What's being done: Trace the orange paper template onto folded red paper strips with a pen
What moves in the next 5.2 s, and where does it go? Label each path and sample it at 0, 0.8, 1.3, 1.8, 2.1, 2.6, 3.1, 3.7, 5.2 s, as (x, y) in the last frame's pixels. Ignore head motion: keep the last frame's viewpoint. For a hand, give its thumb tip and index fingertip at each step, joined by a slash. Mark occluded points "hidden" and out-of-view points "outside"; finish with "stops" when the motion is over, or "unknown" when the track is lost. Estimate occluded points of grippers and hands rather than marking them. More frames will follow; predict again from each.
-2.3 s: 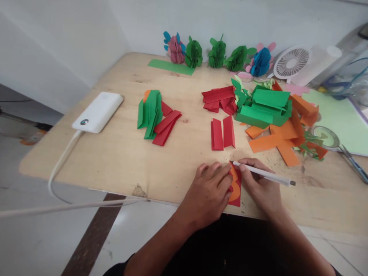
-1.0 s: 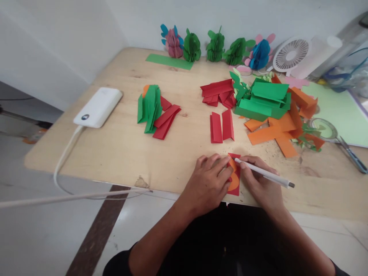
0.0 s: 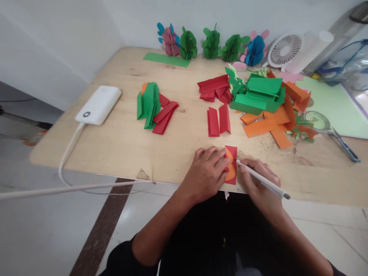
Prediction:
white pen: (263, 179) (263, 183) (265, 177) (268, 177) (268, 179) (267, 182) (271, 187) (271, 191) (255, 200)
right hand: (243, 168)/(240, 165) (243, 170)/(240, 169) (241, 169)/(239, 169) (243, 169)/(241, 169) (243, 171)/(241, 170) (244, 172)/(242, 171) (247, 176)/(245, 176) (249, 180)/(246, 178) (241, 185)/(235, 175)

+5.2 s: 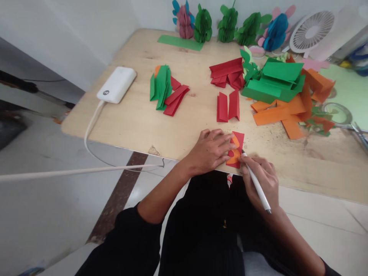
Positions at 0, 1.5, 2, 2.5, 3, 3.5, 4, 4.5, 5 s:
white pen: (256, 182) (263, 178) (262, 178) (264, 178) (270, 178) (274, 176) (276, 176) (277, 174) (277, 172)
right hand: (244, 169)/(238, 158) (237, 168)/(235, 169) (237, 168)/(235, 169) (238, 168)/(236, 169) (242, 168)/(241, 168) (246, 166)/(244, 168) (249, 164)/(247, 167) (251, 163)/(249, 165) (251, 160)/(249, 163)

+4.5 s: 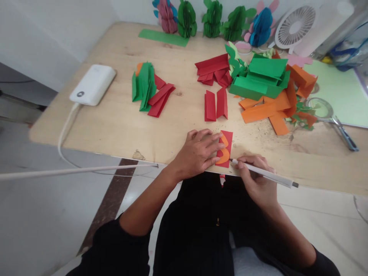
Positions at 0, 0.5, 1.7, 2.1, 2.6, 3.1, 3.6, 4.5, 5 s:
white pen: (265, 172) (264, 170) (264, 169) (265, 170) (265, 172) (262, 175) (255, 177) (246, 185) (244, 186)
right hand: (239, 162)/(238, 165) (239, 159)/(238, 162) (240, 158)/(238, 161) (240, 160)/(239, 163) (239, 162)/(238, 166) (237, 165)/(235, 170) (231, 167)/(229, 171) (232, 167)/(227, 158) (232, 167)/(228, 160)

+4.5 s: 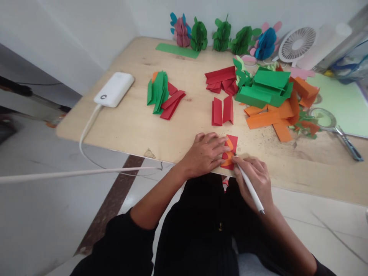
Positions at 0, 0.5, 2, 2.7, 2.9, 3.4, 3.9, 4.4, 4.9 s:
white pen: (250, 186) (247, 187) (246, 188) (246, 188) (249, 187) (259, 153) (254, 150) (251, 151) (252, 153)
right hand: (236, 169)/(231, 160) (236, 169)/(232, 162) (237, 170)/(230, 160) (237, 171)/(229, 160) (237, 169)/(230, 160) (237, 144)/(234, 142) (232, 142)/(232, 143) stops

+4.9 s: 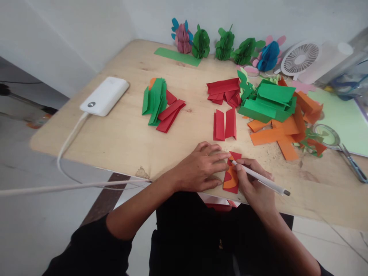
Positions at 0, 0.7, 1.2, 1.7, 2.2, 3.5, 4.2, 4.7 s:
white pen: (261, 178) (266, 185) (266, 187) (267, 179) (263, 178) (269, 179) (272, 182) (258, 211)
right hand: (238, 166)/(236, 165) (241, 172)/(239, 171) (241, 172)/(239, 171) (240, 168)/(237, 168) (237, 168)/(234, 169) (242, 168)/(240, 170) (243, 168)/(240, 163) (241, 190)/(235, 181)

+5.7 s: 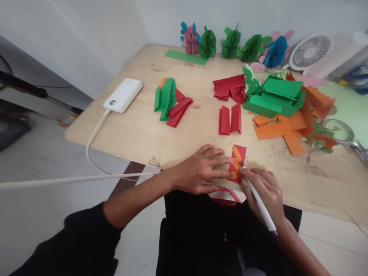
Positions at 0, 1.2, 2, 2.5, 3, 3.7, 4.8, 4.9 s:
white pen: (259, 199) (266, 183) (264, 182) (268, 187) (269, 192) (270, 194) (273, 190) (270, 185)
left hand: (219, 190)/(231, 179) (214, 185)/(229, 177) stops
right hand: (245, 181)/(237, 170) (240, 171)/(240, 169) (240, 169)/(239, 168) (244, 173)/(242, 173) (245, 176)/(243, 176) (245, 177)/(243, 177) (246, 176)/(239, 171) (243, 174)/(239, 175)

